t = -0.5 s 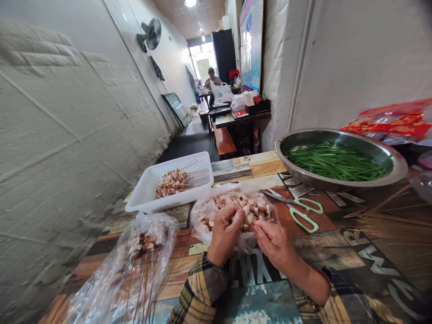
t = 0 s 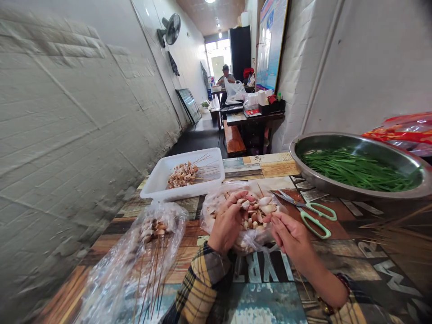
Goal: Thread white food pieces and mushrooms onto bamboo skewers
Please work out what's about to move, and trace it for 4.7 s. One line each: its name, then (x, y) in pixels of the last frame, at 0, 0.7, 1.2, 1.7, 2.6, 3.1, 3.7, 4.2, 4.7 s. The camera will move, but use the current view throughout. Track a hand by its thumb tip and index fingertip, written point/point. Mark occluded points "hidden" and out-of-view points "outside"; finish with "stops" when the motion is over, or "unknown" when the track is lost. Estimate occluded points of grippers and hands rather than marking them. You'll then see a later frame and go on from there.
bamboo skewer: (271, 218) (259, 223) stops
left hand: (246, 204)/(248, 192) (240, 197)/(241, 193) (240, 197)/(241, 193) (241, 198)/(241, 192) (240, 196)/(239, 196) (242, 199)/(239, 194) (240, 195)/(243, 196) stops
right hand: (272, 216)/(263, 222) (261, 226)/(254, 234) (260, 225)/(253, 230) stops

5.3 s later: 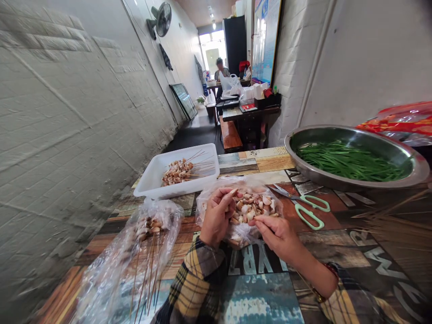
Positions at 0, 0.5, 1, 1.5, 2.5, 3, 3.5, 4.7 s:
left hand: (236, 193)/(235, 194) (233, 192)/(237, 191) (232, 191)/(238, 199) (234, 193)/(239, 202) (234, 194)/(241, 202) (242, 197)/(239, 213) (245, 196)/(247, 205) (225, 197)/(228, 192)

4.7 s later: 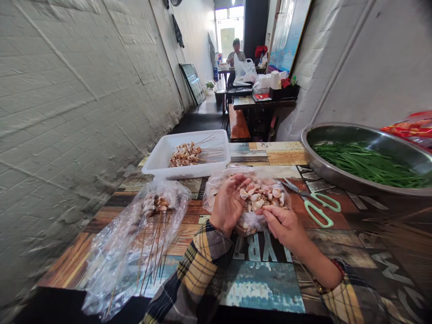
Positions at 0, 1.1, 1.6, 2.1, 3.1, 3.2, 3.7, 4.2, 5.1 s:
left hand: (237, 183)/(240, 178) (247, 178)/(248, 180) (252, 181)/(252, 179) (249, 178)/(253, 176) (250, 179)/(251, 175) (249, 179)/(250, 174) (247, 179)/(246, 174) (247, 179)/(246, 174) (251, 182)/(250, 180)

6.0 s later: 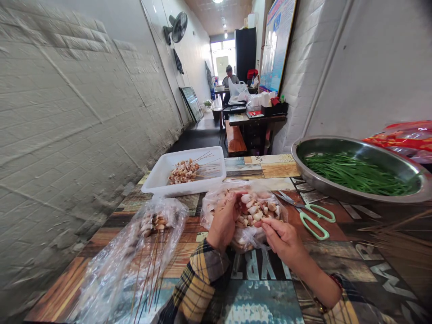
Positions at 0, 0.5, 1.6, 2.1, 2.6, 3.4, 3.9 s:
left hand: (237, 192)/(247, 194) (258, 206)/(254, 194) (256, 201)/(257, 215) (259, 203)/(264, 211) (252, 198)/(257, 198) (246, 198)/(250, 198) (236, 192)/(240, 190)
right hand: (262, 225)/(253, 228) (265, 218)/(257, 227) (260, 218)/(258, 233) (260, 215)/(262, 233) (258, 220)/(254, 229) (256, 222)/(252, 231) (265, 214)/(262, 226)

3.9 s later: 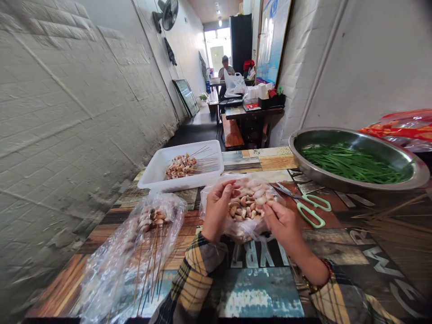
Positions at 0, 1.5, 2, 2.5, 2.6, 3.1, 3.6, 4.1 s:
bamboo skewer: (263, 203) (263, 203) (254, 214) stops
left hand: (234, 184)/(237, 182) (239, 190)/(238, 184) (230, 185)/(232, 184) (231, 186)/(232, 186) (230, 186)/(232, 186) (232, 186)/(232, 187) (232, 186)/(233, 187) (234, 187)/(233, 191)
right hand: (262, 205)/(260, 217) (262, 208)/(257, 216) (254, 217)/(253, 228) stops

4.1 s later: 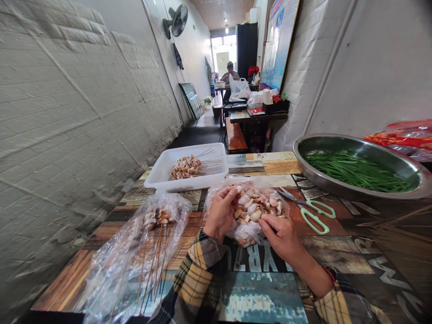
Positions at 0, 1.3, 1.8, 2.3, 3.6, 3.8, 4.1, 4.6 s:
bamboo skewer: (259, 218) (261, 212) (251, 215) (251, 219) (248, 226) (239, 249) (227, 271) (187, 286)
left hand: (240, 190)/(239, 193) (238, 187)/(240, 185) (242, 190)/(246, 191) (235, 188)/(241, 193) (232, 202)/(233, 198) (215, 225)/(218, 216) (193, 270)/(199, 249) (125, 277)/(123, 259)
right hand: (260, 221)/(259, 231) (262, 216)/(257, 221) (257, 220)/(252, 220) (258, 224)/(253, 223) (255, 233)/(252, 228) (248, 261)/(243, 251) (236, 297)/(232, 284) (193, 313)/(198, 295)

